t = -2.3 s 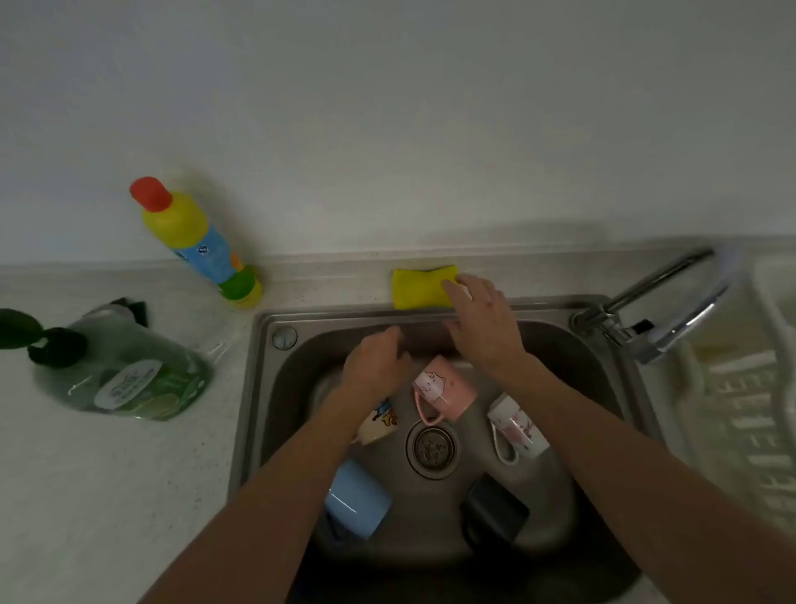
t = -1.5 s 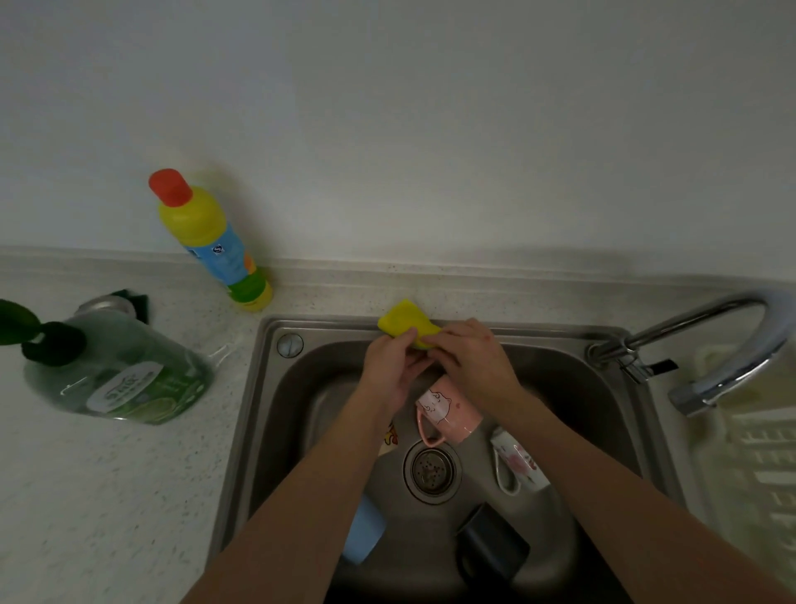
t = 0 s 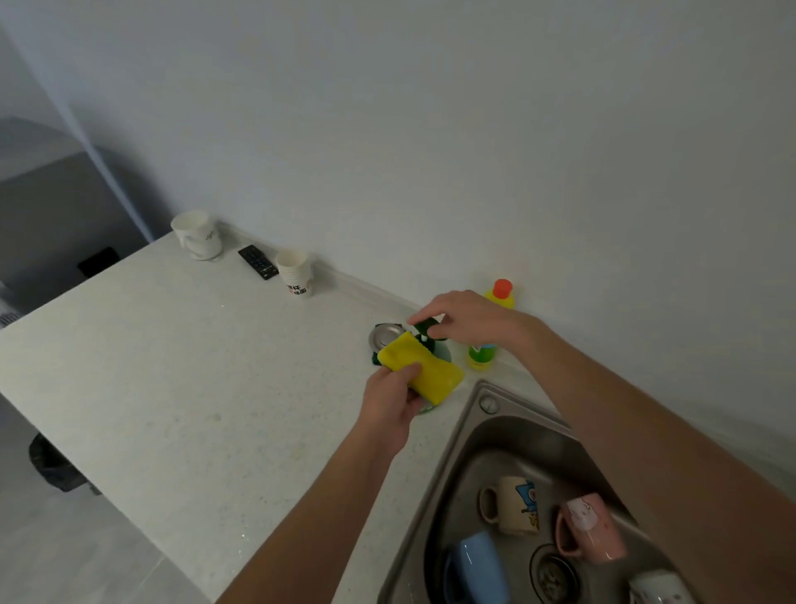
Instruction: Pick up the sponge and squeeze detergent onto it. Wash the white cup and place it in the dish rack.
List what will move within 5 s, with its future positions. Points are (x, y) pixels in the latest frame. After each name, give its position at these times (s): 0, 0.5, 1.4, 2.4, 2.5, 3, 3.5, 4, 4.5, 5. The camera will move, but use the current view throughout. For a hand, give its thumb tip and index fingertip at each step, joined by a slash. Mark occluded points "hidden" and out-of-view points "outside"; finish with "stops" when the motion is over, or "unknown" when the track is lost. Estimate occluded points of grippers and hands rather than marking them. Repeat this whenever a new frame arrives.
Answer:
yellow sponge with green scouring side: (420, 367) (414, 359) (415, 354) (414, 359) (413, 360) (417, 366) (463, 413) (618, 552) outside outside
left hand: (417, 368)/(416, 357) (412, 358)/(411, 347) (411, 354)/(415, 341) (411, 361)/(416, 347) (410, 361)/(414, 348) (412, 366)/(416, 352) (460, 411)/(463, 399) (607, 544)/(605, 527) outside outside
right hand: (432, 329)/(410, 322) (413, 325)/(422, 320) (416, 324)/(414, 322) (420, 326)/(414, 325) (419, 327)/(413, 325) (422, 317)/(415, 312) (493, 386)/(487, 393) (609, 540)/(605, 530) outside outside

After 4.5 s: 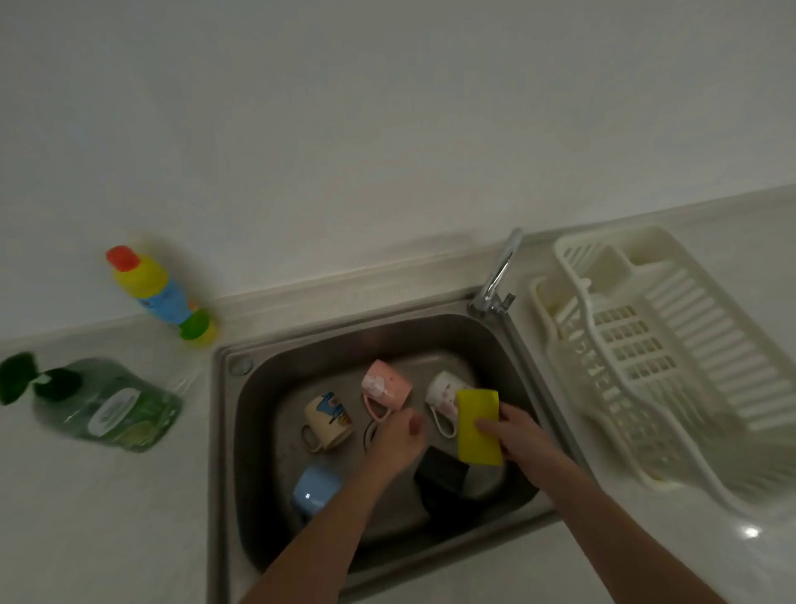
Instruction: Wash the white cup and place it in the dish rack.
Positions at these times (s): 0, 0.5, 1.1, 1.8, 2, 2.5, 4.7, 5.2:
yellow sponge with green scouring side: (479, 426) (496, 425) (484, 417) (494, 411) (509, 406) (490, 390) (390, 420) (430, 447)
white mug with pink pattern: (446, 395) (446, 395) (446, 395) (458, 391) (468, 385) (455, 372) (376, 394) (407, 429)
left hand: (423, 432)/(425, 425) (450, 428)/(446, 416) (469, 441)/(455, 425) (465, 414)/(459, 417) (478, 395)/(469, 402) (462, 389)/(452, 394) (371, 427)/(366, 422) (403, 458)/(397, 449)
right hand: (474, 423)/(474, 412) (497, 416)/(495, 415) (489, 409)/(492, 408) (493, 418)/(492, 407) (508, 416)/(517, 392) (491, 396)/(474, 377) (390, 427)/(378, 397) (457, 446)/(425, 438)

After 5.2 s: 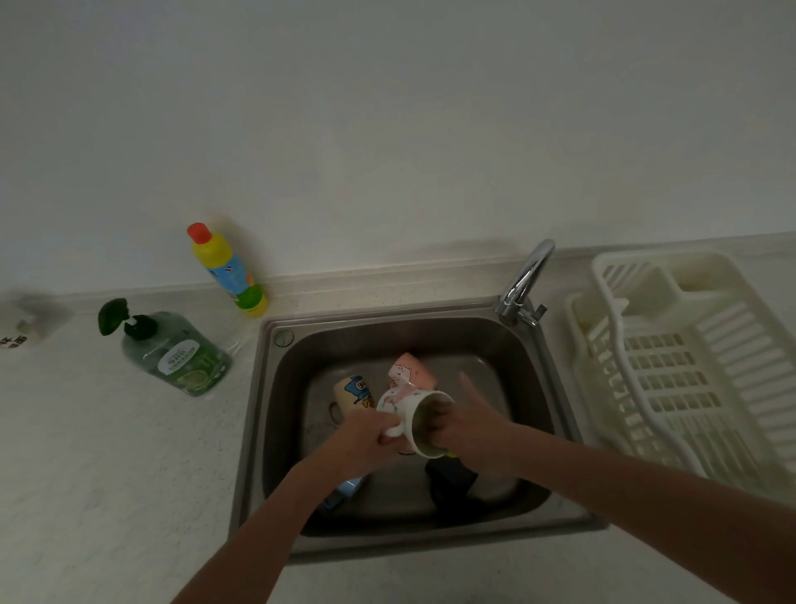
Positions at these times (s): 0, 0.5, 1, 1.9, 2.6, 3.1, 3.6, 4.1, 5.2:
yellow sponge with green scouring side: (435, 438) (429, 429) (427, 428) (426, 430) (429, 420) (420, 423) (420, 424) (416, 422) (431, 437)
left hand: (406, 442)/(403, 434) (404, 436)/(402, 428) (408, 441)/(399, 445) (406, 435)/(398, 437) (410, 429)/(395, 438) (408, 435)/(398, 439) (401, 432)/(388, 435) (402, 433)/(392, 435) (402, 441)/(388, 450)
right hand: (460, 443)/(433, 430) (453, 438)/(427, 427) (444, 444)/(422, 426) (446, 442)/(423, 417) (407, 434)/(403, 412) (410, 439)/(398, 422) (404, 449)/(392, 431) (404, 443)/(394, 422) (453, 452)/(427, 426)

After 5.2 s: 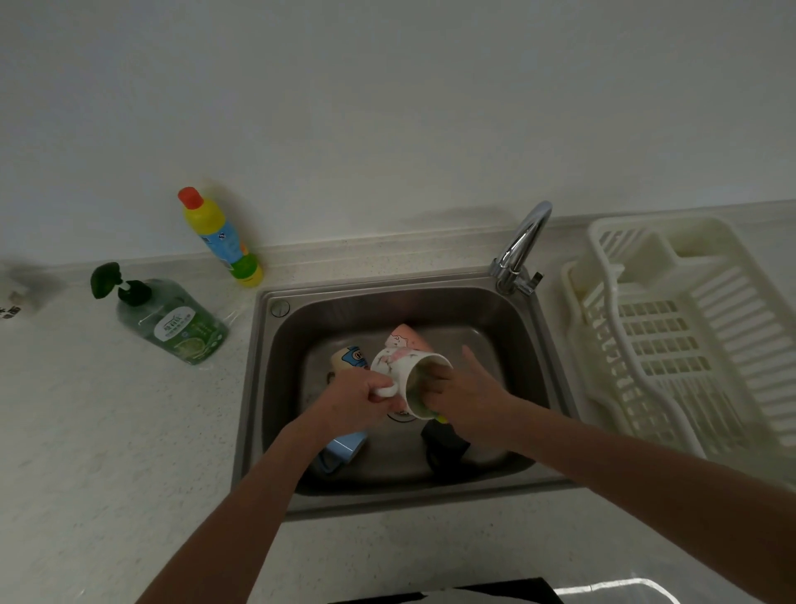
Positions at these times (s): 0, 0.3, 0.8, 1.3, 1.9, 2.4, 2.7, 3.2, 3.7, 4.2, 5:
yellow sponge with green scouring side: (427, 400) (420, 386) (425, 388) (424, 384) (425, 402) (425, 408) (429, 412) (428, 411) (424, 421) (421, 414) (418, 401)
white mug with pink pattern: (412, 380) (415, 374) (418, 374) (420, 372) (414, 379) (413, 384) (422, 389) (421, 388) (415, 397) (413, 389) (403, 376)
left hand: (399, 403)/(385, 409) (404, 399)/(393, 404) (405, 398)/(395, 401) (410, 397)/(403, 397) (404, 399)/(396, 399) (404, 409)/(397, 411) (413, 416)/(406, 417) (412, 414)/(402, 415) (404, 422)/(403, 412) (403, 413)/(400, 408) (389, 401)/(378, 410)
right hand: (448, 413)/(423, 389) (395, 393)/(395, 378) (405, 409)/(393, 394) (403, 409)/(394, 388) (420, 412)/(408, 397) (424, 423)/(408, 405) (433, 418)/(416, 388) (414, 405)/(417, 385) (432, 424)/(416, 408) (416, 412)/(399, 378) (420, 408)/(407, 402)

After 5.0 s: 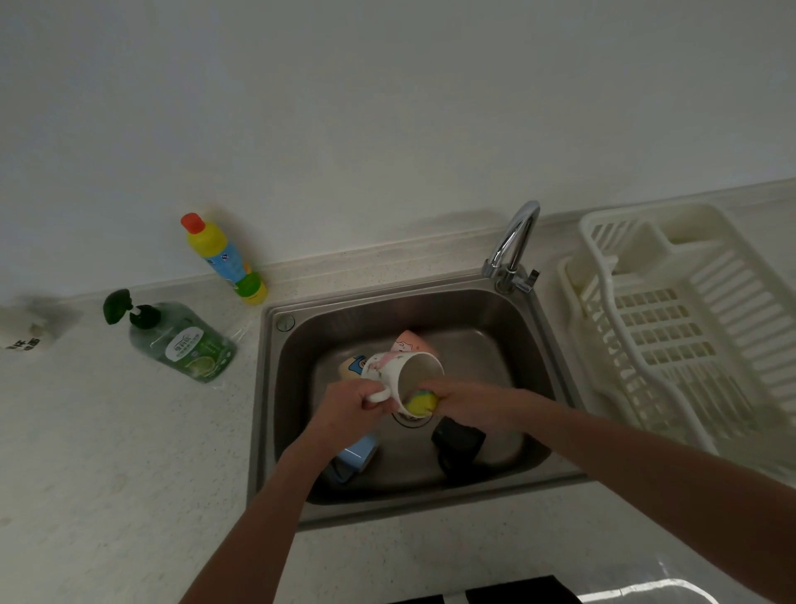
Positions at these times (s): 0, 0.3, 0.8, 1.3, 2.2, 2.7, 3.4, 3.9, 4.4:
yellow sponge with green scouring side: (422, 403) (425, 405) (437, 422) (436, 420) (433, 418) (432, 417) (421, 372) (426, 387) (430, 403)
white mug with pink pattern: (405, 380) (415, 382) (421, 395) (415, 394) (413, 389) (418, 391) (414, 364) (417, 369) (412, 378)
left hand: (394, 405)/(382, 414) (405, 408)/(399, 415) (415, 421)/(413, 419) (405, 418)/(402, 415) (404, 415)/(395, 418) (412, 419)/(409, 411) (408, 388)/(397, 400) (411, 396)/(408, 397) (401, 398)/(396, 401)
right hand: (424, 410)/(411, 405) (437, 417)/(420, 397) (442, 425)/(430, 407) (439, 430)/(419, 409) (395, 415)/(400, 394) (441, 416)/(425, 403) (399, 388)/(396, 373) (427, 382)/(416, 366) (443, 423)/(418, 399)

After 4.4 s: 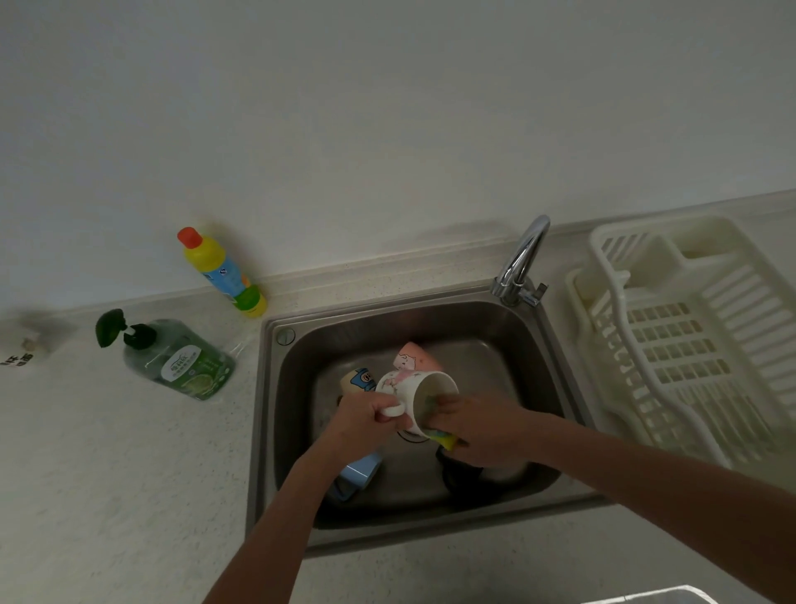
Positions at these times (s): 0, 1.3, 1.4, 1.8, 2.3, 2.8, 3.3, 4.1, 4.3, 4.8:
yellow sponge with green scouring side: (437, 426) (424, 443) (421, 437) (411, 418) (414, 415) (414, 355) (417, 373) (411, 373) (403, 372) (413, 369)
white mug with pink pattern: (418, 400) (404, 413) (415, 421) (390, 397) (400, 398) (385, 394) (411, 406) (392, 384) stops
left hand: (406, 421)/(401, 425) (397, 436)/(397, 424) (405, 444)/(405, 439) (385, 424)/(380, 424) (397, 432)/(393, 430) (379, 418)/(369, 413) (395, 420)/(382, 421) (380, 413)/(391, 393) (381, 404)/(392, 384) (374, 404)/(385, 392)
right hand: (450, 447)/(423, 421) (426, 435)/(419, 430) (436, 435)/(432, 432) (416, 397)/(413, 394) (403, 395)/(392, 394) (422, 361)/(407, 352) (412, 389)/(400, 347) (412, 397)/(387, 340) (407, 413)/(372, 361) (406, 415)/(386, 353)

